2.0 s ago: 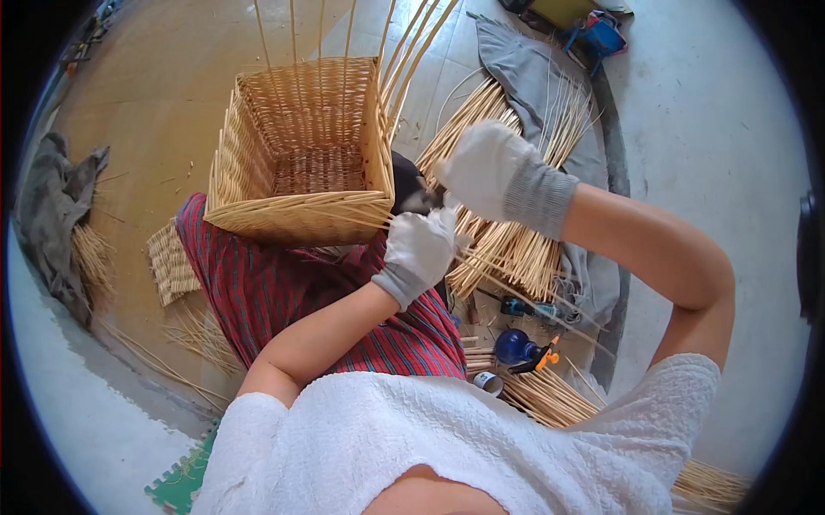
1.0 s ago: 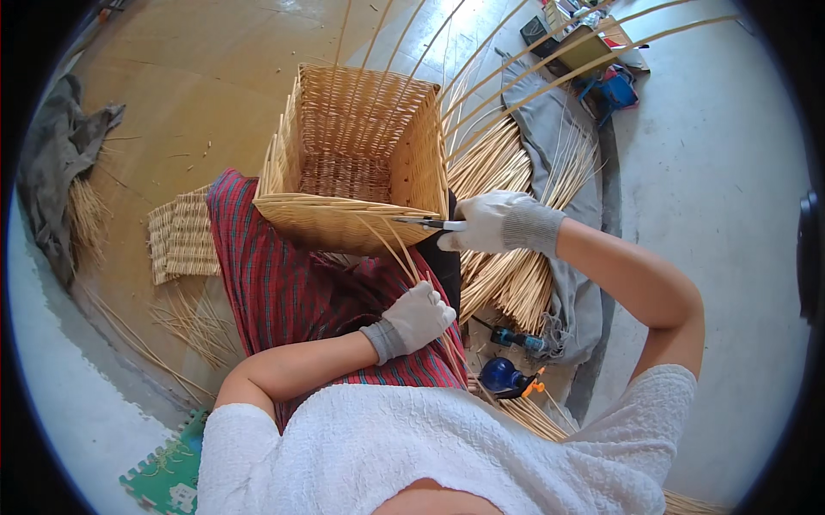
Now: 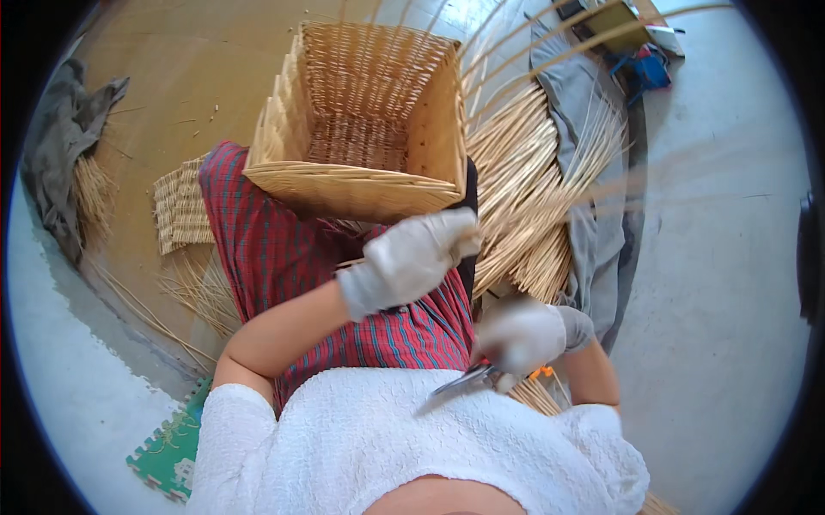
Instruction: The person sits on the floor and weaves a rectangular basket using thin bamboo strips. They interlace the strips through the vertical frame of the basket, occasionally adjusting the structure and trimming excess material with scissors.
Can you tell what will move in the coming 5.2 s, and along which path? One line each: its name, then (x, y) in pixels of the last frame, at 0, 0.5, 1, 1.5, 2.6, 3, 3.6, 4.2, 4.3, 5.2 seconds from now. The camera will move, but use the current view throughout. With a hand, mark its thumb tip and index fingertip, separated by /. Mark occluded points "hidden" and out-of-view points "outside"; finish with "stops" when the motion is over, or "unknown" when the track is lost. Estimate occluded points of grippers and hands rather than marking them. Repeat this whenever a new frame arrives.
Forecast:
rectangular woven basket: (363, 126) (363, 126) (363, 126) (363, 126) (355, 156) (361, 141) (368, 121) (374, 121) (370, 123) (366, 124)
pruning shears: (467, 380) (497, 242) (507, 243) stops
bunch of trimmed bamboo strips: (496, 225) (277, 175) (288, 190) (297, 201) (167, 353) (155, 334) (140, 305) stops
single bamboo strip: hidden hidden hidden (372, 296) (456, 192) (451, 269) (677, 142) (597, 31) (596, 33) (594, 19)
single bamboo strip: hidden hidden hidden hidden hidden hidden (249, 85) outside outside (588, 12)
left hand: (476, 259)/(468, 241) (303, 163)/(309, 138) (322, 211)/(331, 194) (343, 229)/(336, 221) (189, 355)/(177, 361) (343, 262)/(345, 232) (371, 125)/(396, 136) (447, 68)/(462, 50) (445, 70)/(460, 48) (485, 73)/(481, 64)
right hand: (494, 393)/(481, 368) (524, 225)/(527, 217) (361, 290)/(358, 268) (401, 300)/(398, 289) (453, 235)/(441, 220) (401, 274)/(393, 258) (638, 145)/(644, 131) (508, 56)/(512, 52) (505, 59)/(510, 55) (512, 42)/(513, 45)

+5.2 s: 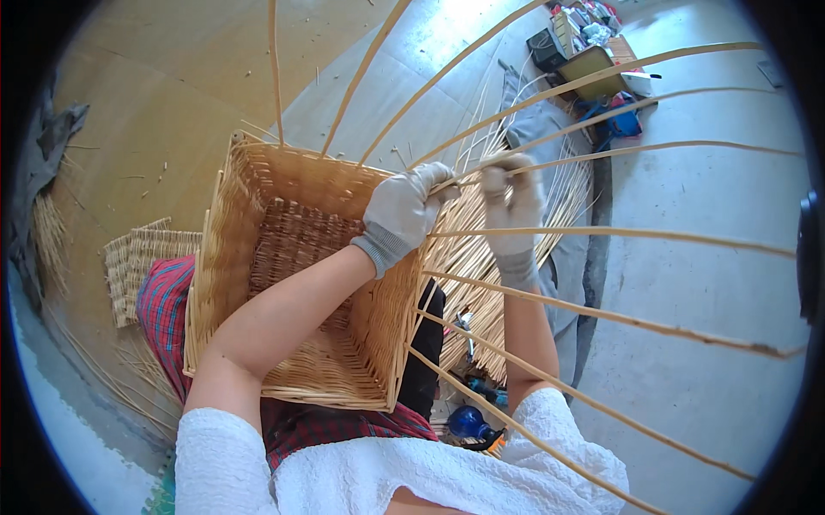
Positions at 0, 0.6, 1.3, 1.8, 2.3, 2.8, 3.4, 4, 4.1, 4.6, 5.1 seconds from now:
rectangular woven basket: (307, 273) (319, 253) (320, 266) (275, 322) (219, 379) (273, 293) (249, 296) (241, 293) (242, 292) (245, 292) (269, 288)
single bamboo strip: (606, 152) (581, 160) (559, 155) (657, 115) hidden hidden hidden hidden hidden hidden hidden
single bamboo strip: (593, 120) (572, 160) (552, 148) (581, 100) (599, 336) (551, 458) (510, 139) (486, 103) (481, 94) (474, 122) (421, 31)
left hand: (451, 193)/(448, 178) (437, 199)/(455, 177) (441, 205)/(450, 182) (368, 295)/(365, 290) (213, 133)/(222, 124) (268, 166)/(271, 160) (269, 131)/(284, 135) (266, 136)/(282, 135) (267, 137)/(282, 136) (268, 135)/(283, 138) (280, 136)/(292, 158)
right hand: (491, 167)/(492, 168) (525, 165)/(486, 172) (496, 158)/(475, 172) (501, 357)/(512, 335) (582, 460)/(570, 432) outside (316, 149)/(324, 122) (308, 129)/(307, 117) (309, 126)/(308, 113) (306, 133)/(308, 121) (278, 99)/(280, 101)

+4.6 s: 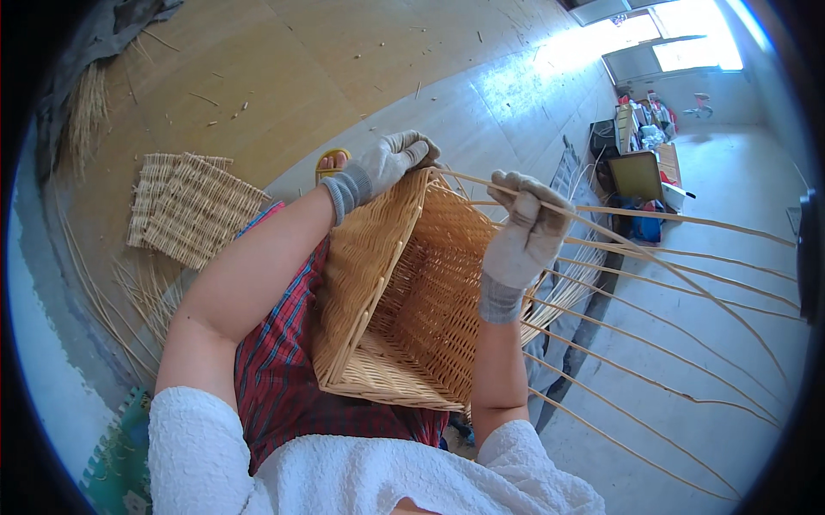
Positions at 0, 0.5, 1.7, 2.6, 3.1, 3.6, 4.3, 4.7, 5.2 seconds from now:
rectangular woven basket: (406, 294) (410, 293) (429, 253) (433, 271) (452, 285) (424, 302) (396, 279) (382, 285) (392, 288)
single bamboo strip: (606, 232) (601, 151) (547, 113) (477, 101) (501, 89) (509, 84) (575, 389) (534, 444) (476, 471)
left hand: (426, 146)/(434, 154) (429, 150)/(421, 172) (427, 153)/(433, 145) (416, 180)/(425, 147) (416, 200)/(410, 161) (368, 232)/(348, 180) (371, 351)/(382, 354) (341, 339)/(353, 353) (338, 352)/(348, 358)
right hand: (520, 190)/(526, 182) (511, 149)/(505, 149) (510, 105)/(467, 129) (446, 93)/(428, 85) (435, 108)/(461, 81) (355, 361)/(358, 351) (418, 344)/(416, 347) (358, 355)/(363, 371) (344, 358)/(356, 378)

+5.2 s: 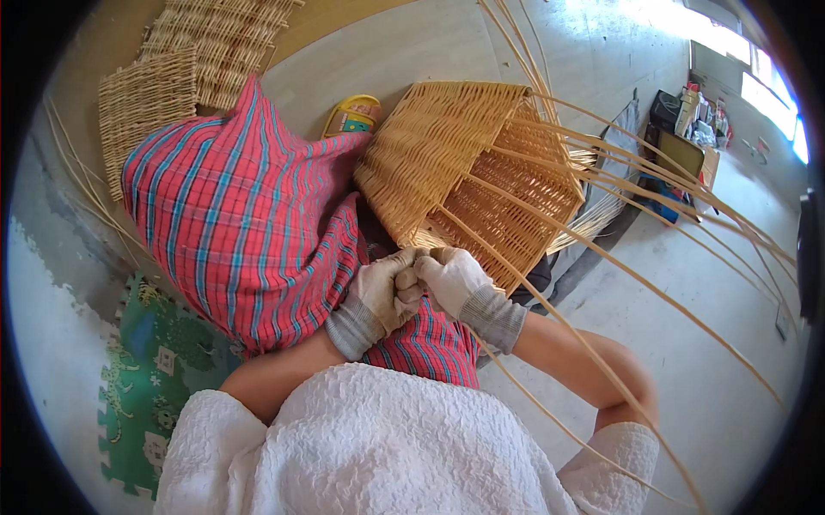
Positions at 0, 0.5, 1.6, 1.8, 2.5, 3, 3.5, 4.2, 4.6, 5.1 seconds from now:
rectangular woven basket: (467, 180) (471, 181) (480, 183) (480, 184) (499, 144) (453, 154) (451, 167) (457, 190) (457, 197) (449, 180)
single bamboo strip: (541, 406) (534, 395) (524, 390) (521, 387) hidden hidden hidden hidden hidden hidden
left hand: (406, 245)/(420, 256) (416, 249)/(428, 264) (413, 244)/(414, 257) (406, 237)/(415, 248) (465, 66)/(466, 91) (419, 88)/(454, 59) (483, 195)/(485, 179) (475, 210)/(474, 204) (461, 236)/(464, 214) (454, 218)/(454, 203)
right hand: (421, 258)/(421, 278) (429, 263)/(428, 289) (416, 248)/(427, 273) (413, 241)/(420, 264) (549, 171)/(586, 166) (465, 219)/(469, 218) (484, 199)/(470, 189) (504, 173)/(500, 163) (493, 185)/(494, 178) (488, 183)/(481, 173)

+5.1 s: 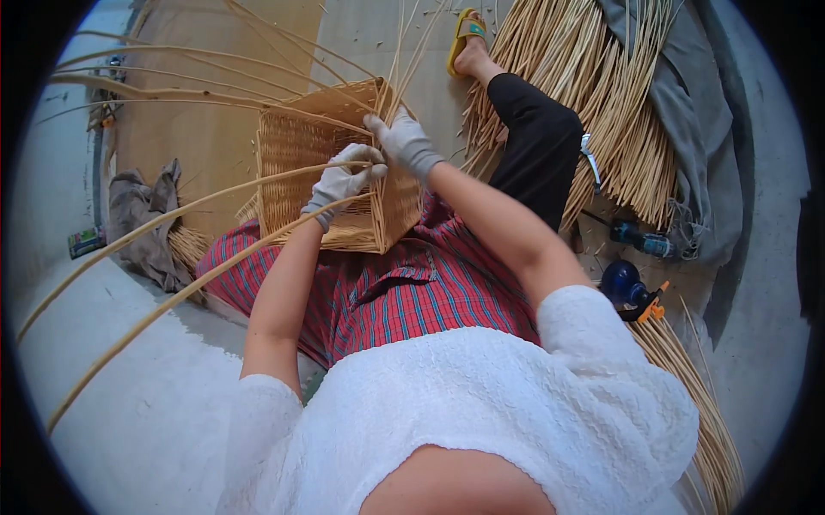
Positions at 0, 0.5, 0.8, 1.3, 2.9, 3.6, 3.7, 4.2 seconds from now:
left hand: (384, 172)/(378, 164) (373, 165)/(377, 157) (354, 151)/(370, 156) (375, 147)/(376, 135) (384, 138)/(376, 118) (380, 136)/(379, 124) (355, 131)/(369, 126) (370, 124)/(366, 113)
right hand: (374, 127)/(391, 120) (371, 159)/(375, 131) (353, 152)/(343, 117) (393, 73)/(404, 74) (371, 179)/(388, 164) (387, 120)/(388, 100) (353, 143)/(360, 98) (358, 39)/(348, 32)

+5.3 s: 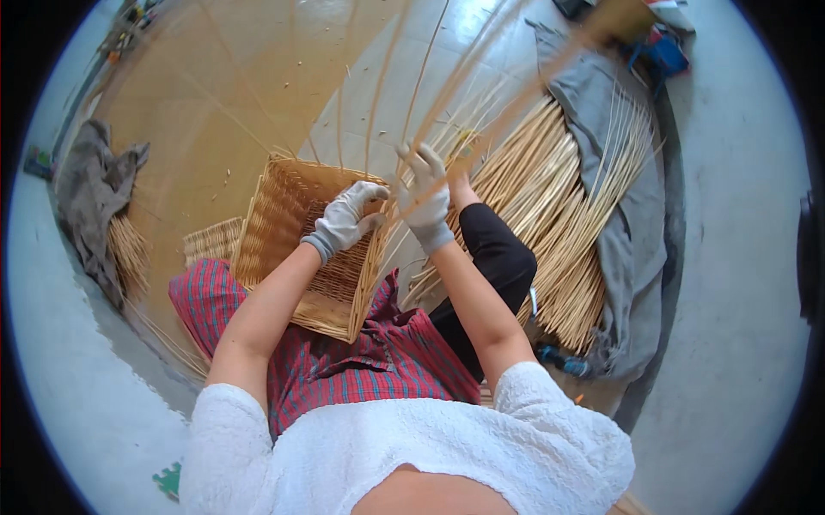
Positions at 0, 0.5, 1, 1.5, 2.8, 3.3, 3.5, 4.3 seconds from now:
rectangular woven basket: (312, 245) (312, 246) (313, 245) (315, 243) (315, 246) (305, 199) (299, 194) (307, 187)
left hand: (381, 218)/(386, 198) (382, 213)/(390, 190) (398, 221)/(396, 193) (394, 213)/(397, 189) (400, 220)/(392, 180) (274, 266)/(275, 253) (349, 246)/(344, 213) (333, 194)/(343, 187)
right hand: (400, 171)/(404, 157) (395, 157)/(408, 159) (354, 265)/(382, 252) (406, 205)/(431, 178) (398, 163)/(398, 167) (405, 195)/(406, 196) (394, 202)/(400, 204) (394, 202)/(401, 203)

